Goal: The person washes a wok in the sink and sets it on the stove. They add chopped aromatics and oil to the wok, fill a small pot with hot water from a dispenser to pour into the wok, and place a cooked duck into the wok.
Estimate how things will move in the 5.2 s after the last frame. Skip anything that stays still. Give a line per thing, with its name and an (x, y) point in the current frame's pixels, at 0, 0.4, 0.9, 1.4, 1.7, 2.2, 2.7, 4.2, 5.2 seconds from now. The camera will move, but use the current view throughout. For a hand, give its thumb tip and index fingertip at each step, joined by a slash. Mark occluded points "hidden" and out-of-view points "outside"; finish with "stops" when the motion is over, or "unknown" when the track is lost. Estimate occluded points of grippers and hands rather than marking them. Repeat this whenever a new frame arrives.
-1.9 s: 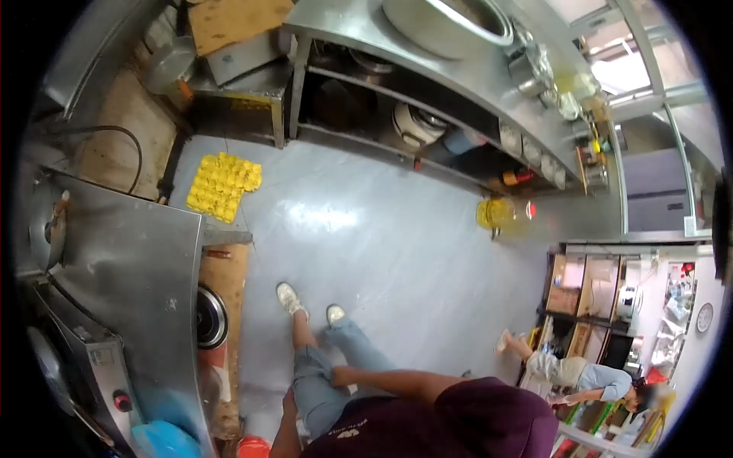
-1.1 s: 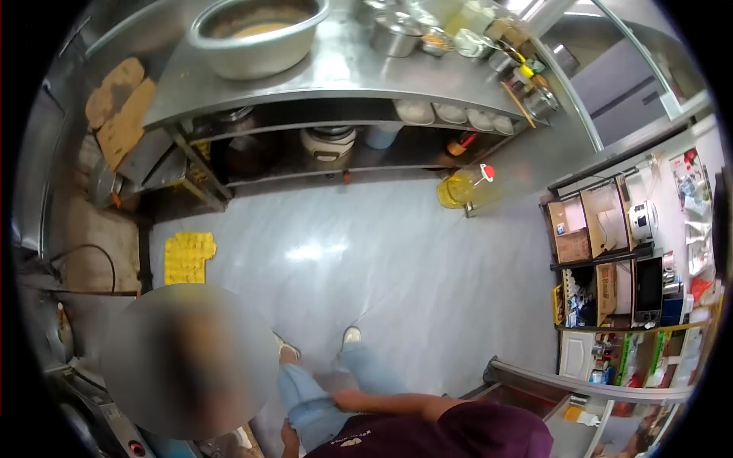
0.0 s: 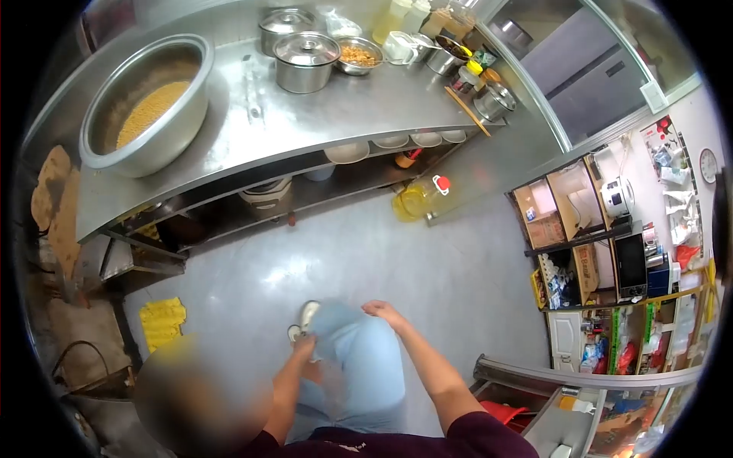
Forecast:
left hand: (311, 336)/(305, 337) (337, 306)/(340, 308) (356, 327)/(354, 324) (307, 368)/(308, 363) (312, 372)/(310, 367) (328, 325)/(322, 325) (359, 282)/(351, 289) (322, 347)/(323, 345) outside
right hand: (366, 308)/(364, 309) (346, 307)/(343, 301) (367, 332)/(370, 327) (365, 355)/(364, 347) (372, 377)/(374, 377) (377, 311)/(377, 310) (391, 280)/(390, 282) (341, 269)/(333, 267) outside

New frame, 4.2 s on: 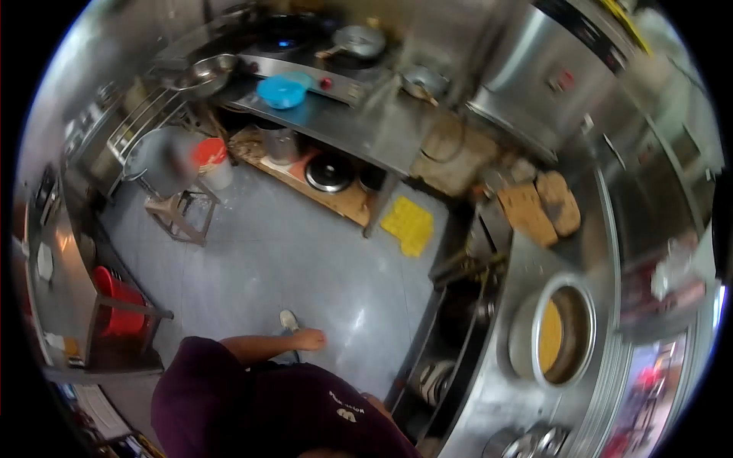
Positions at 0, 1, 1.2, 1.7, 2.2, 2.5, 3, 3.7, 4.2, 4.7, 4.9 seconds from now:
left hand: (323, 345)/(321, 346) (207, 143)/(209, 151) (199, 95)/(201, 102) (199, 58)/(202, 61) (173, 68)/(175, 70) (161, 75)/(163, 77) (159, 86)/(160, 87) (161, 83)/(163, 84) (162, 82)/(163, 84) (164, 78)/(165, 80) (164, 76)/(166, 78)
right hand: (355, 399)/(358, 394) (264, 121)/(264, 126) (242, 103)/(241, 107) (256, 40)/(256, 42) outside (240, 0)/(244, 4) outside/(239, 2) outside outside outside outside

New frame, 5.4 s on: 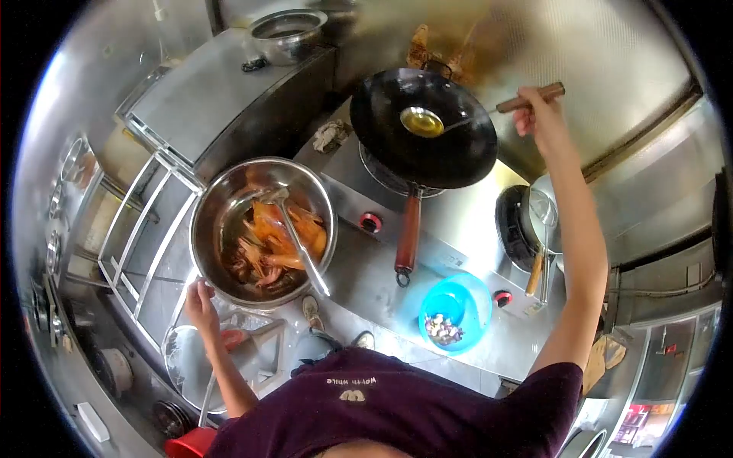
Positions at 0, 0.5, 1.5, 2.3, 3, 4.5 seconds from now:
oil ladle with wooden handle: (479, 114) (462, 155) (441, 130) (476, 139) (296, 9) hidden
left hand: (199, 283)/(204, 280) (195, 290)/(200, 286) (204, 287)/(208, 284) (203, 288)/(208, 283) (167, 268)/(172, 267) (374, 353)/(378, 343)
right hand: (521, 88)/(520, 96) (500, 129)/(498, 132) (473, 112)/(473, 115) (479, 148)/(481, 141) (295, 9)/(299, 5) (494, 358)/(483, 353)

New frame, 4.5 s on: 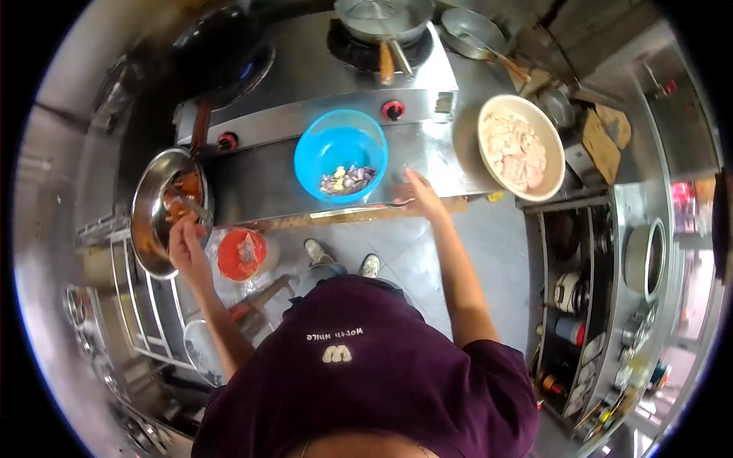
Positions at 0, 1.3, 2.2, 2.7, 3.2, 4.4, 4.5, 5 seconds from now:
blue plastic bowl: (341, 156) (198, 17) outside outside (331, 148) (409, 163) stops
chopped onion and garlic: (347, 180) (197, 70) (219, 65) stops
left hand: (187, 225)/(190, 216) (129, 251)/(133, 246) (125, 224)/(130, 220) (133, 212)/(137, 208) (186, 217)/(193, 213) (512, 303)/(510, 304) (535, 336)/(532, 336) (582, 382)/(578, 381)
right hand: (411, 172)/(408, 176) (218, 11)/outside outside outside (366, 170)/(367, 170) (468, 382)/(468, 382) (470, 398)/(468, 398) (529, 421)/(525, 419)

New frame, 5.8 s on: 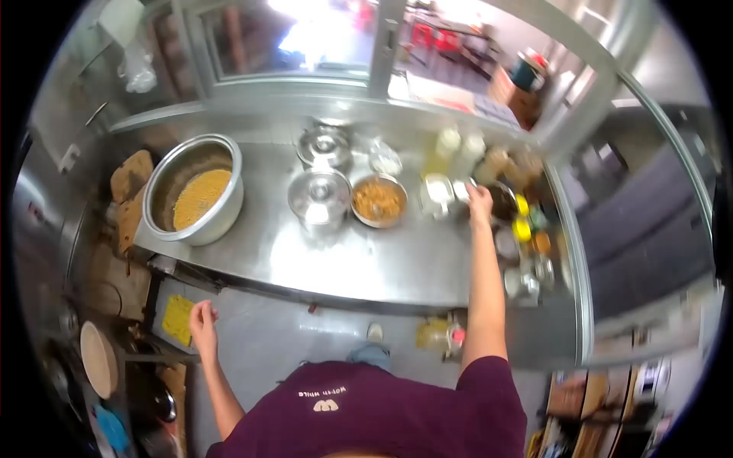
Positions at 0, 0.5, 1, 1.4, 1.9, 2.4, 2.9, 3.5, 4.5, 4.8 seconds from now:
translucent white squeeze bottle: (468, 157) (470, 157) (360, 143) hidden hidden hidden hidden hidden hidden hidden
left hand: (207, 306)/(212, 305) (233, 317)/(234, 319) (212, 431)/(214, 430) outside outside unknown
right hand: (466, 186)/(475, 187) (459, 149)/(474, 147) (338, 148)/(373, 106) unknown

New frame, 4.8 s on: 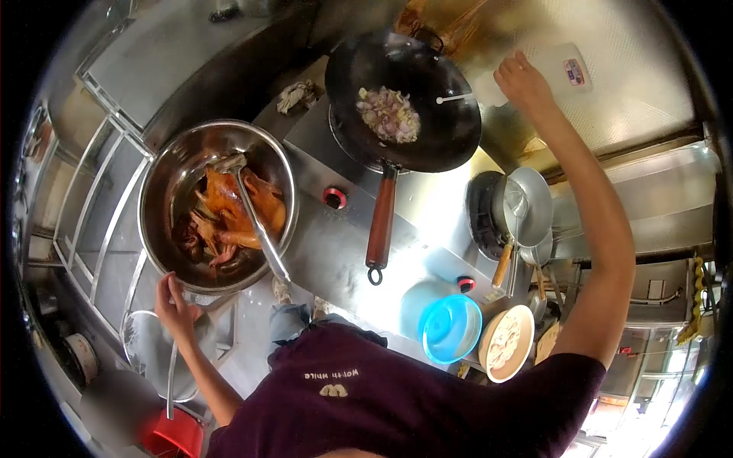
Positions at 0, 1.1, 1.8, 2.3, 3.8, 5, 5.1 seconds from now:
translucent white squeeze bottle: (533, 77) (533, 73) (536, 71) (542, 81) (531, 86) (547, 389) (535, 433)
left hand: (171, 280)/(173, 275) (175, 269)/(177, 264) (175, 270)/(175, 264) (173, 268)/(173, 263) (154, 252)/(156, 246) (461, 440)/(465, 437) outside/(478, 457)
right hand: (510, 80)/(506, 72) (507, 72)/(504, 67) (513, 66)/(508, 58) (517, 79)/(514, 75) (500, 84)/(500, 81) (552, 389)/(564, 380) (537, 433)/(546, 428)

